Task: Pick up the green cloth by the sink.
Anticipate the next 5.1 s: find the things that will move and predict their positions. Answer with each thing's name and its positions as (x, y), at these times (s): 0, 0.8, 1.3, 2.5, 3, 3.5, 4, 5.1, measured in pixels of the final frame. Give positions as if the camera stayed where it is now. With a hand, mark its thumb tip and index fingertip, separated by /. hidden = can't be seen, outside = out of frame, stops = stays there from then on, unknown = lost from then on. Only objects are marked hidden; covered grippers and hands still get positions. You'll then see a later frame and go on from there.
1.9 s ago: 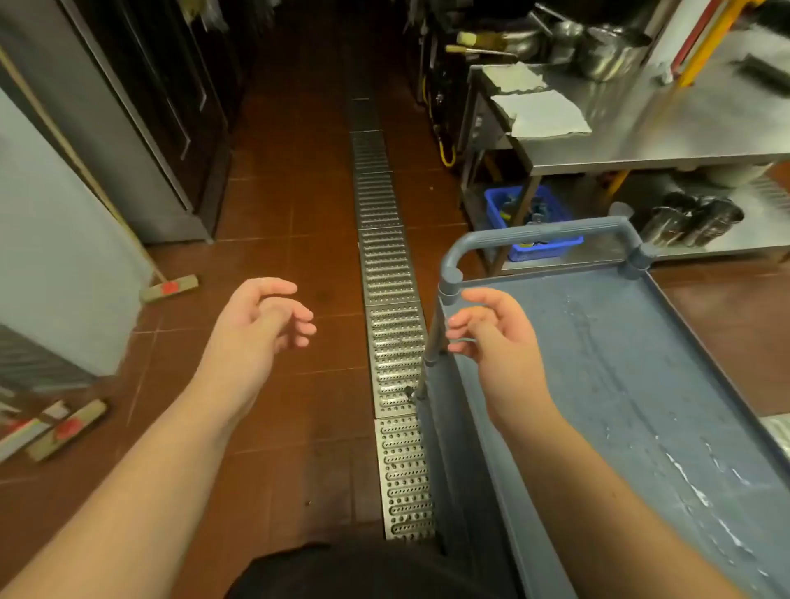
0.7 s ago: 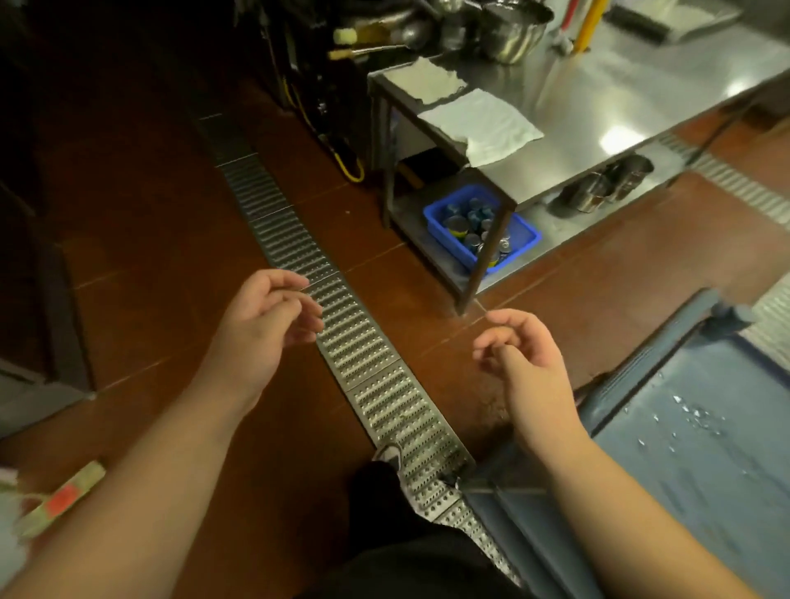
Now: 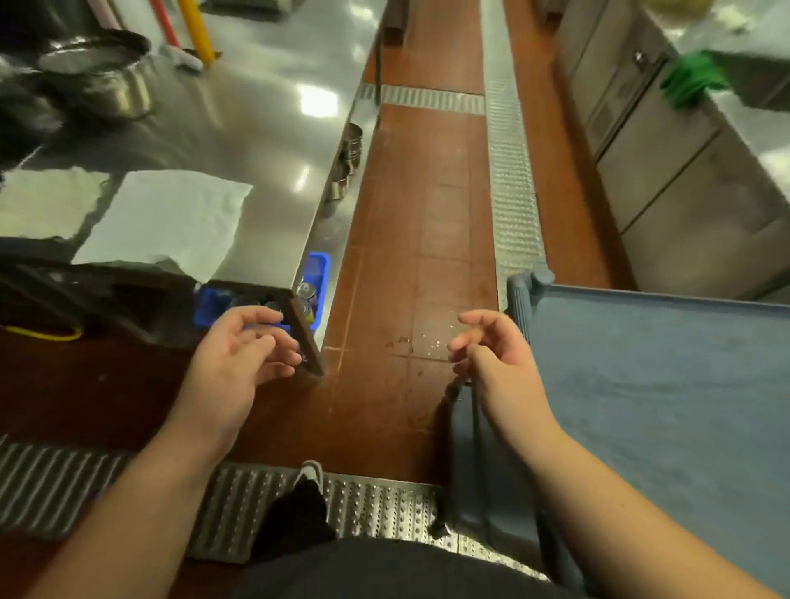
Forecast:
green cloth: (693, 77) (693, 77) (693, 77) (693, 77) (693, 77) (693, 77) (719, 79) (727, 72)
left hand: (267, 335)/(284, 317) (495, 139)/(513, 128) (586, 52)/(604, 40) outside outside outside (730, 29)/(729, 32) (748, 30)/(748, 37)
right hand: (471, 351)/(458, 322) (572, 212)/(580, 185) (671, 108)/(684, 80) (706, 7)/outside (708, 4)/outside (736, 20)/(745, 9) (748, 68)/(755, 72) (759, 53)/(765, 51)

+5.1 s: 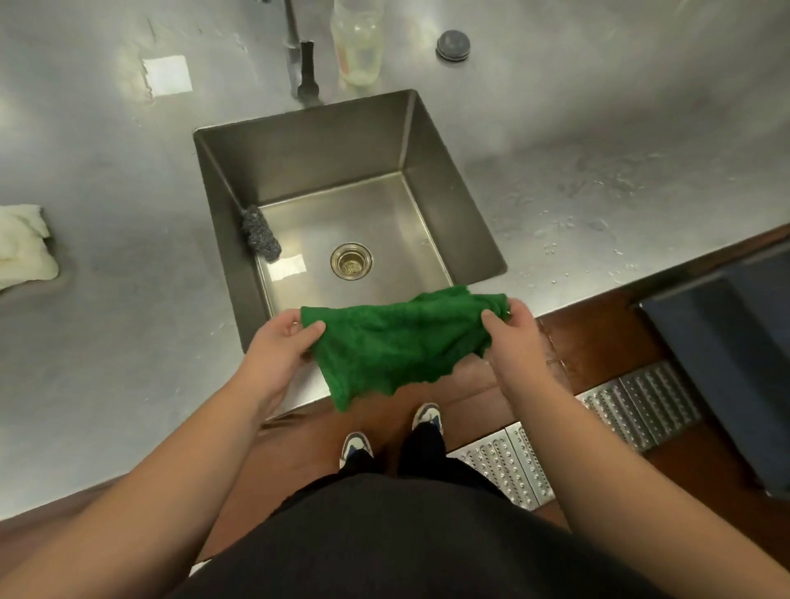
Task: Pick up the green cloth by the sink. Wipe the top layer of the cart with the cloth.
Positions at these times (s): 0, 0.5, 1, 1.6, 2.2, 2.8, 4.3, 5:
green cloth: (402, 341) (565, 322) outside outside outside outside outside outside
left hand: (321, 328)/(327, 321) (504, 263)/(524, 234) outside outside outside outside outside outside
right hand: (484, 316)/(484, 306) (707, 377)/(739, 331) outside outside outside outside outside outside

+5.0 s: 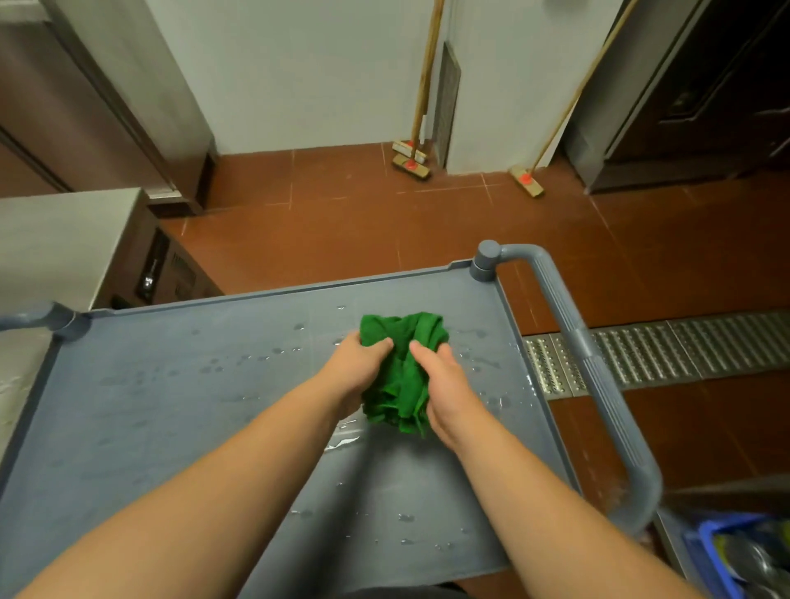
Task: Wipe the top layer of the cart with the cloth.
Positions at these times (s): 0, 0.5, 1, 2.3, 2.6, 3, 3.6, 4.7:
green cloth: (401, 368) (450, 332) (468, 280) (301, 294) (224, 306) (71, 338) (184, 353) (492, 336)
left hand: (392, 341)/(400, 338) (395, 310)/(417, 319) (329, 313)/(334, 303) (76, 375)/(83, 353) (22, 379)/(24, 358) outside (71, 394)/(77, 372) (349, 362)/(361, 346)
right hand: (406, 345)/(406, 342) (441, 326)/(455, 322) (466, 286)/(482, 276) (294, 301)/(311, 307) (215, 316)/(233, 316) (64, 353)/(90, 345) (184, 360)/(201, 345) (491, 341)/(506, 335)

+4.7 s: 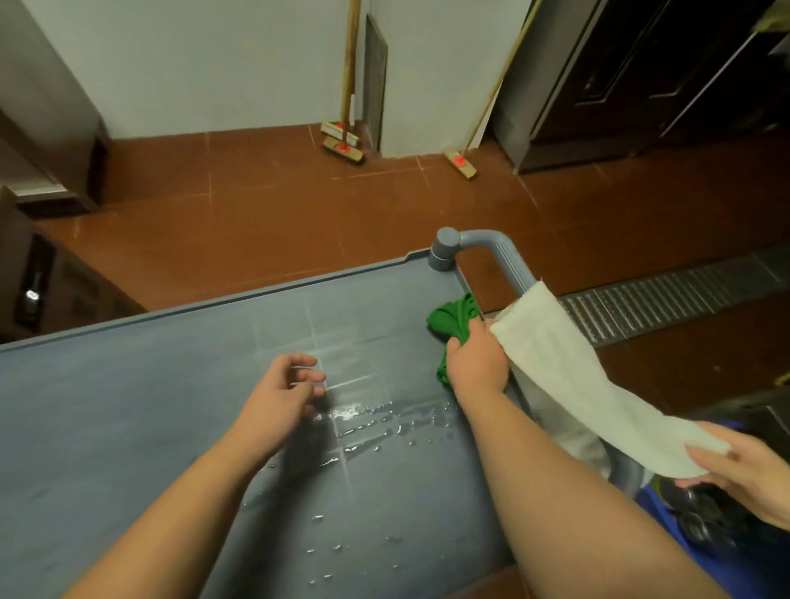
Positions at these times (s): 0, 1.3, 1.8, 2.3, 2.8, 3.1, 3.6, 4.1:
green cloth: (453, 332) (10, 465) (343, 401) (402, 405) (238, 443) (82, 478) outside (252, 445)
left hand: (303, 387)/(315, 366) outside (211, 469)/(227, 445) (309, 457)/(325, 432) (58, 525)/(62, 503) outside outside (127, 520)/(140, 494)
right hand: (453, 338)/(466, 330) (18, 479)/(43, 454) (347, 411)/(363, 395) (408, 417)/(422, 400) (239, 462)/(257, 448) (73, 499)/(107, 474) outside (260, 457)/(276, 434)

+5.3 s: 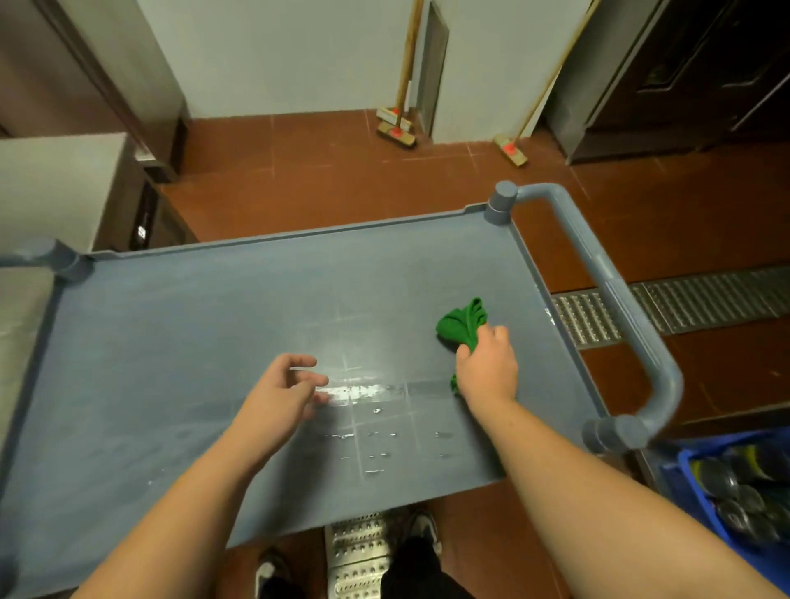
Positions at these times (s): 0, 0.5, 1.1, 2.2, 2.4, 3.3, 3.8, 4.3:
green cloth: (463, 333) (181, 380) outside (499, 377) (536, 368) (176, 442) outside (102, 490)
left hand: (307, 383)/(318, 365) outside outside (383, 393)/(392, 375) (377, 399)/(389, 380) outside outside outside
right hand: (465, 349)/(476, 339) (179, 397)/(202, 376) outside/(13, 413) (513, 383)/(521, 353) (557, 384)/(559, 344) (176, 466)/(203, 417) outside (113, 504)/(129, 450)

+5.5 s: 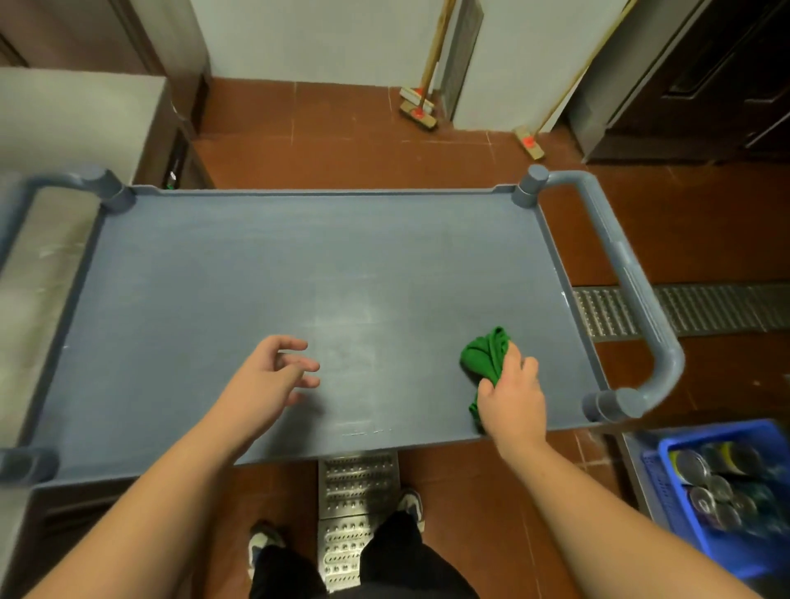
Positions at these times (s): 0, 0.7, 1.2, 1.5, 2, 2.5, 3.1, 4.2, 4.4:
green cloth: (485, 364) (99, 408) (10, 435) (89, 410) (457, 368) (542, 355) (280, 382) (79, 230) (88, 220)
left hand: (294, 366)/(308, 348) outside outside outside (309, 389)/(323, 369) (353, 361)/(366, 344) (71, 383)/(79, 359) outside outside
right hand: (487, 382)/(509, 348) (95, 432)/(126, 375) (14, 448)/(8, 430) (96, 417)/(83, 404) (466, 374)/(475, 352) (541, 371)/(566, 345) (273, 399)/(302, 366) (83, 238)/(91, 226) (90, 229)/(103, 216)

